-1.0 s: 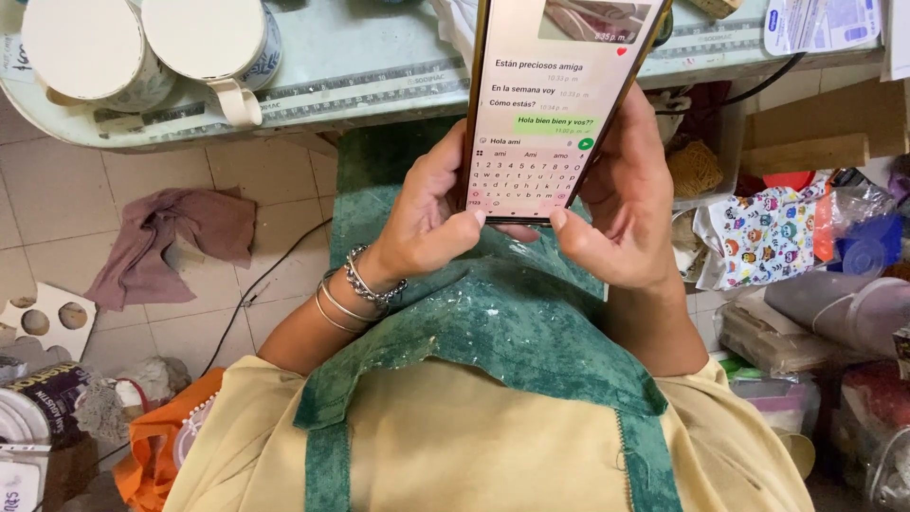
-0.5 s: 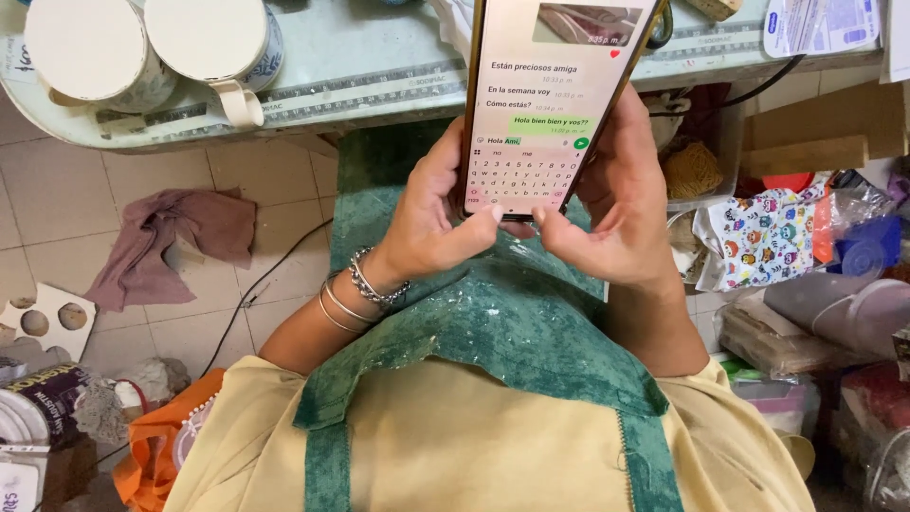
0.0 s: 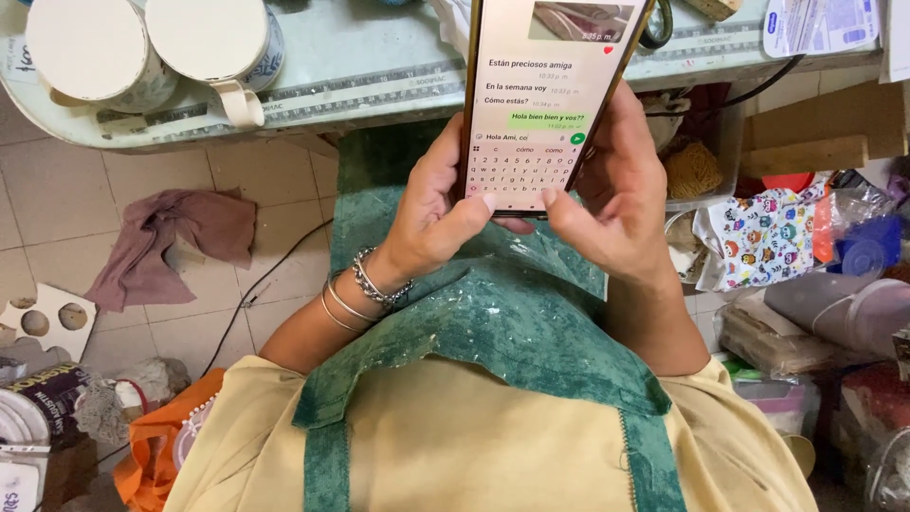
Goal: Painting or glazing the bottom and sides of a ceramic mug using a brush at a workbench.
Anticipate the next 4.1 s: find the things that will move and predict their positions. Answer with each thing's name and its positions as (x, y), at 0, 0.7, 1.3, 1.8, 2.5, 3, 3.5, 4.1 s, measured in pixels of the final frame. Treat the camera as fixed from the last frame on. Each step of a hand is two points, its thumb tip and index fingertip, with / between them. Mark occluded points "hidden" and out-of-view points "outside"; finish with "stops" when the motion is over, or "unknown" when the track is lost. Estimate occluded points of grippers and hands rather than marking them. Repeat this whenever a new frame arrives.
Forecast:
smartphone: (543, 97) (540, 96) (552, 99) (552, 96) (565, 99) (555, 97) (557, 97) (565, 98)
left hand: (492, 196)/(498, 109) (496, 175)/(505, 116) (483, 185)/(514, 125) (487, 195)/(510, 116) (499, 211)/(526, 126) (495, 209)/(512, 113) (492, 219)/(513, 114) (504, 216)/(526, 124)
right hand: (554, 183)/(591, 72) (529, 192)/(592, 69) (542, 187)/(601, 78) (563, 189)/(605, 70) (582, 170)/(610, 84) (563, 193)/(601, 70) (568, 187)/(595, 76) (610, 160)/(601, 88)

